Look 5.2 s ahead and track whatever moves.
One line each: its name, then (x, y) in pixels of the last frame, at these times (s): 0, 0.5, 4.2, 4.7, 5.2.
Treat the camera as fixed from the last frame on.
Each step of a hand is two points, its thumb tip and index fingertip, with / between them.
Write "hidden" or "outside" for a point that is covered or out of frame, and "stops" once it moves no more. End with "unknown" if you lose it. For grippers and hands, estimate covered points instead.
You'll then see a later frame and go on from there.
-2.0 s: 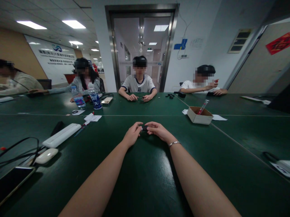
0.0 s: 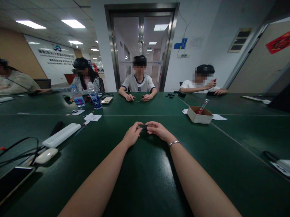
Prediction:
small black plastic device: (144, 128) (144, 128) (124, 136) (141, 126) (141, 123)
left hand: (141, 127)/(143, 125) (140, 128)/(143, 126) (126, 136)/(127, 134) (140, 123)/(140, 123) (141, 121)/(139, 121)
right hand: (146, 129)/(145, 125) (146, 129)/(145, 125) (204, 129)/(201, 120) (143, 129)/(141, 123) (141, 125)/(142, 122)

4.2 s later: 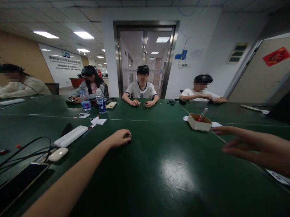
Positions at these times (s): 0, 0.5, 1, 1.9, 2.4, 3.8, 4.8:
small black plastic device: (129, 139) (144, 130) (144, 128) stops
left hand: (131, 139)/(131, 137) (143, 127)/(143, 127) (144, 126)/(142, 126) (143, 125)/(143, 129) (143, 126)/(143, 130) (141, 124)/(140, 133) (145, 127)/(143, 128)
right hand: (201, 134)/(199, 127) (146, 133)/(144, 128) (144, 129)/(145, 126) (147, 127)/(147, 124) (147, 127)/(147, 124) (147, 131)/(146, 125) (146, 128)/(146, 126)

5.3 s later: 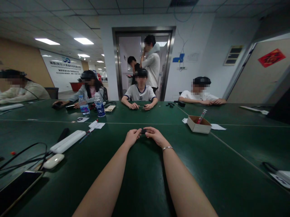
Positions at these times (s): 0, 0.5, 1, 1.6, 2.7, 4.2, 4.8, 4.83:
left hand: (141, 129)/(141, 135) (140, 126)/(139, 136) (141, 130)/(142, 132) (143, 132)/(142, 135) (142, 130)/(142, 129) stops

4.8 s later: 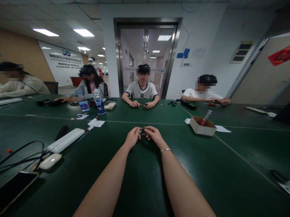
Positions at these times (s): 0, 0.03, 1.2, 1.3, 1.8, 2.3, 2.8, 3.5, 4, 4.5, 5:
small black plastic device: (143, 131) (143, 132) (142, 132) (142, 131) (143, 131) (143, 133) (142, 132) (144, 133) (143, 140) (142, 144) (144, 143)
left hand: (140, 129)/(142, 130) (140, 129)/(142, 130) (139, 129)/(141, 129) (139, 130)/(140, 129) (140, 133)/(143, 129) (138, 136)/(141, 128) (137, 129)/(140, 129) (140, 130)/(142, 131) (140, 133)/(141, 143) (139, 142)/(140, 139) (141, 141)/(143, 141)
right hand: (144, 130)/(143, 129) (144, 130)/(143, 129) (143, 130)/(143, 129) (143, 130)/(143, 130) (144, 130)/(144, 132) (145, 130)/(144, 131) (143, 129)/(143, 130) (145, 130)/(145, 130) (143, 141)/(145, 138) (143, 147)/(145, 143) (145, 145)/(146, 142)

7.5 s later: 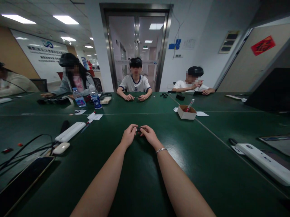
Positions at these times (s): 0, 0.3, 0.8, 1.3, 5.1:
left hand: (136, 128)/(138, 127) (135, 127)/(138, 128) (135, 128)/(138, 127) (136, 128)/(137, 126) (145, 134)/(151, 128)

